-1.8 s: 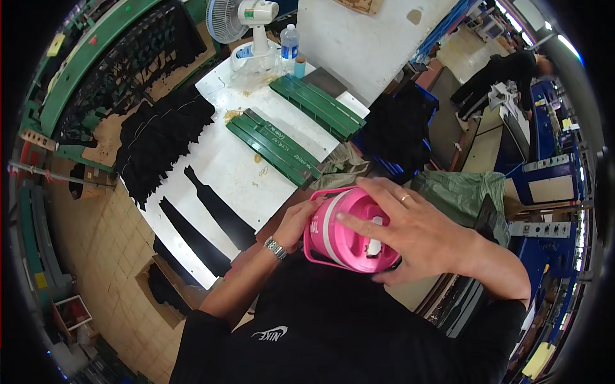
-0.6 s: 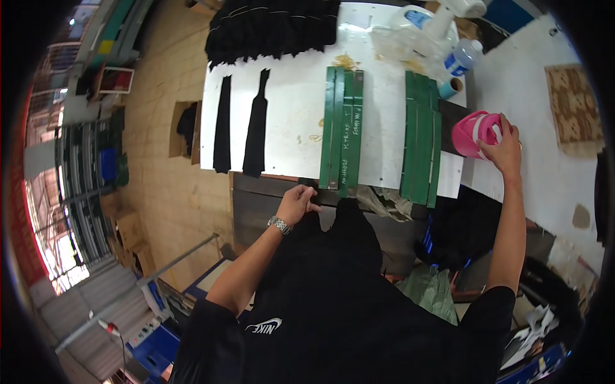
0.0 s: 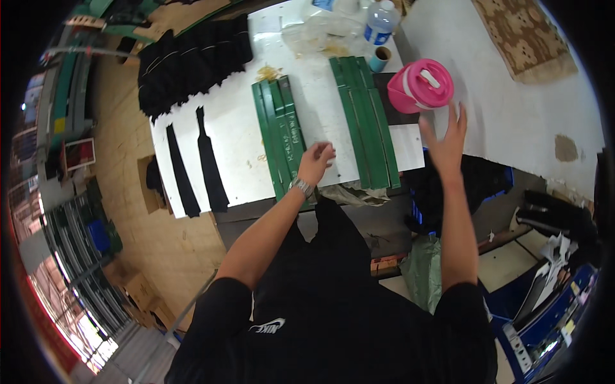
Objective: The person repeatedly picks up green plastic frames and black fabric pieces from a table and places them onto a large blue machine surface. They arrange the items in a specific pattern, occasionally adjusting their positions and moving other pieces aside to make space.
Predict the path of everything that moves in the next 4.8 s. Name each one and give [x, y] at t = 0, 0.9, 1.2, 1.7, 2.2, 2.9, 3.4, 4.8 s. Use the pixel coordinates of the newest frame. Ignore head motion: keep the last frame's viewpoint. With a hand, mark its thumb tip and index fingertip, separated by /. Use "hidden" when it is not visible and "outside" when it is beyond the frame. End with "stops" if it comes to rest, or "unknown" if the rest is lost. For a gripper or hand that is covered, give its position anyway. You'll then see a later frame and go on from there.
green ladder-shaped cutting frame: [352, 123] [348, 128] [339, 153] [328, 273] [309, 367] [313, 360] [309, 363] [273, 369]
green ladder-shaped cutting frame: [346, 124] [341, 130] [328, 155] [318, 266] [305, 364] [312, 360] stops
sliding cutting board with wooden edge: [377, 350] [377, 350] [377, 350] [327, 359] [307, 338] [292, 326] stops
large black fabric sheet: hidden hidden hidden outside outside [288, 364] [293, 349] [304, 315]
left hand: [330, 146]/[331, 146] [350, 121]/[343, 111] [334, 147]/[333, 135] [331, 259]/[338, 251] [322, 366]/[331, 365] [326, 364]/[334, 361] [321, 365]/[327, 361] [331, 379]/[343, 375]
right hand: [421, 123]/[451, 100] [403, 253]/[413, 247] [366, 275]/[381, 273] [280, 352]/[283, 356] [244, 351]/[241, 348] [245, 359]/[244, 357] [237, 349]/[240, 350] [247, 365]/[245, 367]

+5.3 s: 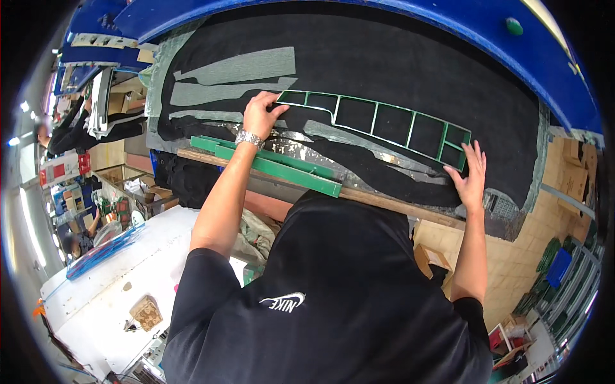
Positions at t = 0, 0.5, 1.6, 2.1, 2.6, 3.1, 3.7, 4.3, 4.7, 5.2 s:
green ladder-shaped cutting frame: [266, 164] [266, 164] [266, 164] [266, 164] [266, 164] [271, 162] [269, 173] [282, 76] [387, 65] [385, 83]
large black fabric sheet: [351, 91] [351, 91] [351, 91] [351, 91] [351, 91] [370, 96] [367, 95] [352, 92] stops
left hand: [287, 109]/[282, 97] [283, 108]/[277, 99] [282, 110]/[276, 99] [281, 107]/[274, 95] [275, 111]/[268, 94] [317, 202]/[318, 178] [310, 206]/[309, 196] unknown
right hand: [448, 167]/[465, 143] [446, 165]/[461, 143] [447, 170]/[465, 146] [447, 174]/[466, 151] [453, 181]/[467, 163] [437, 186]/[438, 183] [438, 194]/[446, 190] [329, 204]/[396, 93] [434, 120]/[453, 68] [421, 109]/[420, 74]

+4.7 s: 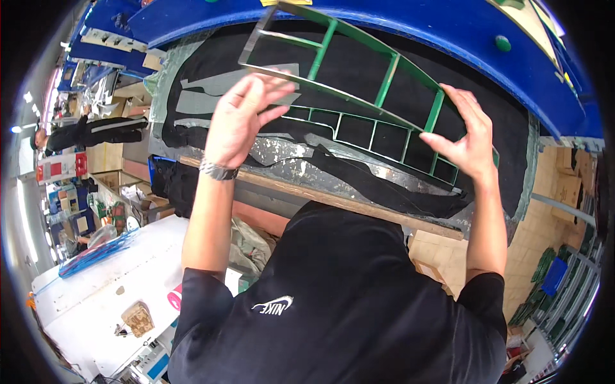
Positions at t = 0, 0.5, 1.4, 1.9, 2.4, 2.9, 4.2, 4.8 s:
green ladder-shaped cutting frame: [384, 84] [379, 100] [386, 107] [384, 105] [404, 104] [395, 108] hidden hidden
sliding cutting board with wooden edge: [346, 132] [346, 132] [346, 132] [346, 132] [346, 132] [330, 136] [365, 109] [344, 121]
left hand: [257, 79]/[275, 70] [295, 105]/[295, 100] [294, 108]/[294, 105] [293, 107]/[290, 102] [295, 182]/[294, 174] [297, 192]/[295, 185] [296, 146]/[292, 138] [295, 162]/[290, 154]
right hand: [426, 135]/[444, 86] [415, 126]/[414, 93] [475, 135]/[479, 130] [469, 141]/[470, 138] [483, 146]/[482, 141] [479, 148]/[478, 144] [407, 195]/[421, 188] [402, 207]/[418, 201]

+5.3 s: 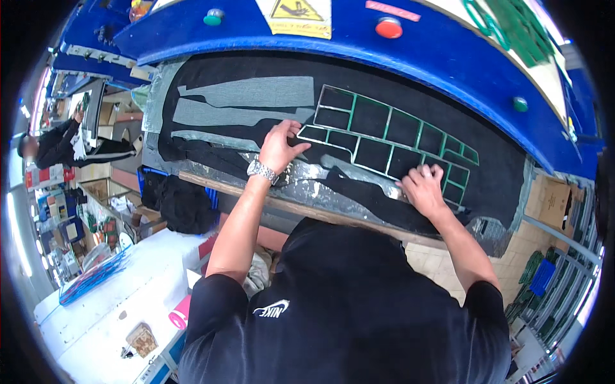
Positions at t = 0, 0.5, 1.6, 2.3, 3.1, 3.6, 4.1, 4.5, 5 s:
green ladder-shaped cutting frame: [386, 158] [398, 227] [377, 217] stops
green ladder-shaped cutting frame: [394, 125] [394, 125] [394, 125] [394, 125] [402, 101] [415, 112] [382, 125] stops
black cut fabric strip: hidden [373, 180] [317, 134] [252, 152] stops
black cut fabric strip: hidden hidden hidden hidden [379, 136] [305, 173] [253, 219] [243, 206] [261, 170]
left hand: [307, 148]/[298, 128] [311, 157]/[303, 145] [340, 219]/[340, 195] [240, 228]/[236, 223] [333, 119]/[321, 116] [253, 188]/[243, 193] [216, 236]/[207, 226] [207, 246]/[205, 244] [248, 236]/[251, 235]
right hand: [400, 184]/[408, 183] [413, 253]/[421, 253] [275, 42]/[290, 34] [298, 93]/[296, 61] [427, 147]/[437, 90] [425, 136]/[424, 90] [299, 222]/[291, 206] [314, 131]/[324, 131] [275, 83]/[281, 82]

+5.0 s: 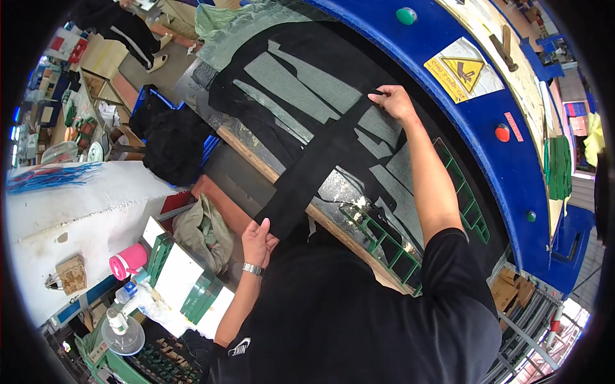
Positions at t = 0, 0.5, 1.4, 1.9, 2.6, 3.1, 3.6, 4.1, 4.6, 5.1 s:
black cut fabric strip: [325, 149] [325, 149] [228, 264] [207, 346] [240, 380] [240, 352] [244, 340] [244, 339] [244, 339] hidden
black cut fabric strip: [315, 163] [325, 150] [211, 309] [208, 362] outside [240, 355] [244, 342] [244, 339] [244, 339] hidden
sliding cutting board with wooden edge: [360, 154] [360, 154] [360, 154] [360, 154] [360, 154] [360, 154] [360, 154] [360, 154] [360, 154] [420, 199]
left hand: [265, 218]/[267, 219] [260, 217]/[258, 212] [277, 231]/[272, 214] [245, 295]/[246, 284] [269, 342]/[272, 335] [264, 328]/[264, 323] [272, 311]/[275, 305] [298, 322]/[298, 320] [263, 324]/[272, 326] [306, 232]/[301, 226]
right hand: [368, 96]/[373, 99] [364, 96]/[373, 92] [198, 309]/[181, 308] [182, 376]/[176, 377] outside [217, 350]/[214, 347] [228, 340]/[223, 340] [247, 305]/[243, 299] [403, 235]/[407, 232] [439, 264]/[449, 260]

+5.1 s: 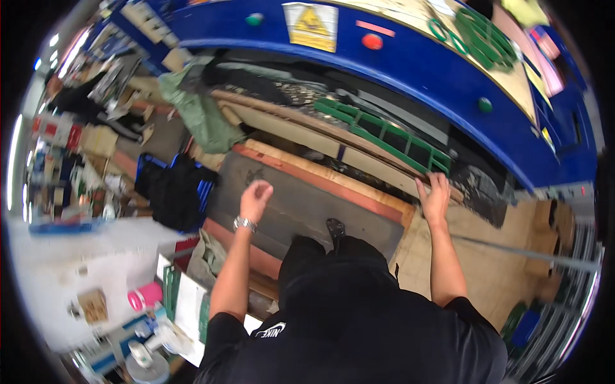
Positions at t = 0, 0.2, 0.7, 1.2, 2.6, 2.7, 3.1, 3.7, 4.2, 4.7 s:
green ladder-shaped cutting frame: [382, 132] [382, 132] [382, 132] [382, 132] [382, 132] [382, 132] [382, 132] [382, 132] [382, 132] [364, 162]
sliding cutting board with wooden edge: [351, 120] [356, 118] [371, 123] [384, 135] [414, 134] stops
large black fabric sheet: [356, 99] [356, 99] [356, 99] [356, 99] [411, 131] [411, 130] [401, 137] [388, 138] [363, 129] [363, 129]
left hand: [272, 189]/[268, 187] [299, 144]/[298, 127] [309, 135]/[308, 115] [298, 122]/[300, 117] [440, 187]/[427, 189] [441, 181]/[429, 184] [429, 188]/[421, 187] [423, 188]/[436, 173] [390, 124]/[396, 107] [377, 106]/[387, 85]
right hand: [418, 183]/[427, 175] [427, 180]/[437, 172] [432, 193]/[442, 189] [480, 192]/[483, 200] [465, 185]/[484, 197] [468, 188]/[491, 193] [463, 194]/[486, 196] [481, 192]/[484, 199] [434, 128]/[437, 124] [361, 182]/[364, 180]

